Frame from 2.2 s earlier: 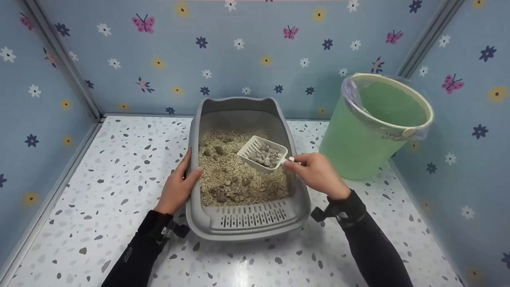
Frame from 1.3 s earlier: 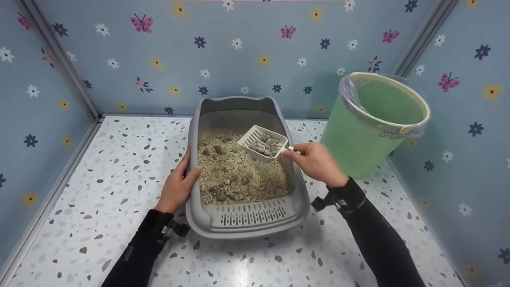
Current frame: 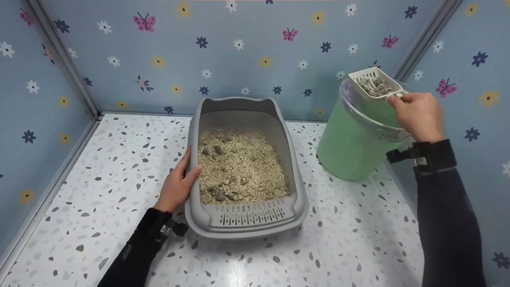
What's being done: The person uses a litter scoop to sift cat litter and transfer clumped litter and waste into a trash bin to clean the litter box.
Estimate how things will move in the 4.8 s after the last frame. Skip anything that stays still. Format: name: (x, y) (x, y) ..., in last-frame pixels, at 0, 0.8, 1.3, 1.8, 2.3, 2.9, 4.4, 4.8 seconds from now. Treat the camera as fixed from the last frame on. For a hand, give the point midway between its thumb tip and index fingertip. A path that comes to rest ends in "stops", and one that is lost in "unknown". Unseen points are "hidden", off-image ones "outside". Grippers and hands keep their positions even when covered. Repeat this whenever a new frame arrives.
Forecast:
white slotted litter scoop: (375, 84) (372, 98) (371, 92) (365, 83) (282, 110) (244, 125) (221, 167) (234, 132)
scoopful of gray litter clumps: (378, 88) (370, 108) hidden hidden hidden hidden hidden hidden
right hand: (383, 101) (390, 112) (396, 102) (387, 98) (302, 113) (257, 122) (235, 162) (248, 130)

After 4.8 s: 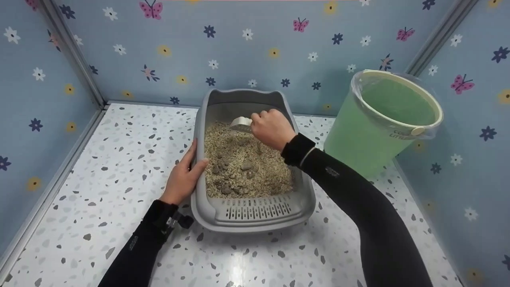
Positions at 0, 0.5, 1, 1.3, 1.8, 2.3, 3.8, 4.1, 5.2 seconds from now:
white slotted litter scoop: (241, 125) (226, 152) (250, 146) (275, 163) (271, 162) (259, 158) (235, 165) (228, 166) (223, 163)
right hand: (255, 124) (243, 147) (267, 139) (285, 136) (281, 139) (266, 145) (245, 159) (240, 161) (236, 158)

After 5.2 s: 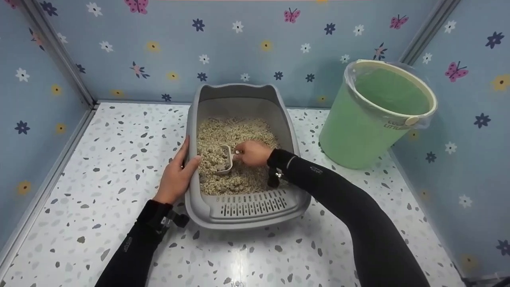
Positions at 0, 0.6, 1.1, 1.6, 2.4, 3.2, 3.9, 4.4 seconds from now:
white slotted litter scoop: (218, 159) (216, 158) (215, 156) (214, 155) (214, 157) (214, 154) (215, 153) (230, 132)
scoopful of gray litter clumps: (214, 159) (213, 159) (213, 156) (212, 157) (214, 158) (214, 155) (215, 155) (230, 134)
right hand: (230, 154) (229, 153) (229, 152) (228, 151) (227, 151) (229, 151) (230, 150) (249, 139)

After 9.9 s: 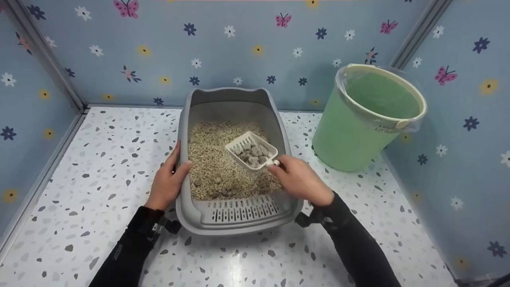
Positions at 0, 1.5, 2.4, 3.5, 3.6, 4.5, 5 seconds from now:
white slotted litter scoop: (252, 151) hidden (265, 122) (362, 74) (367, 74) (370, 85) (369, 85)
scoopful of gray litter clumps: (254, 155) hidden (268, 126) (363, 77) (367, 78) (365, 92) (362, 96)

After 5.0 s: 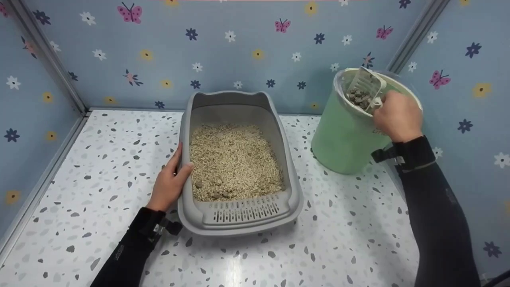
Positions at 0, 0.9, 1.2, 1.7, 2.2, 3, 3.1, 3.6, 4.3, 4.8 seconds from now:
white slotted litter scoop: (366, 88) (361, 77) (298, 112) (263, 161) (270, 171) (271, 177) (272, 178) (265, 175) (246, 181) (233, 185)
right hand: (377, 109) (370, 99) (315, 123) (280, 152) (266, 150) (264, 155) (267, 155) (270, 157) (255, 172) (243, 179)

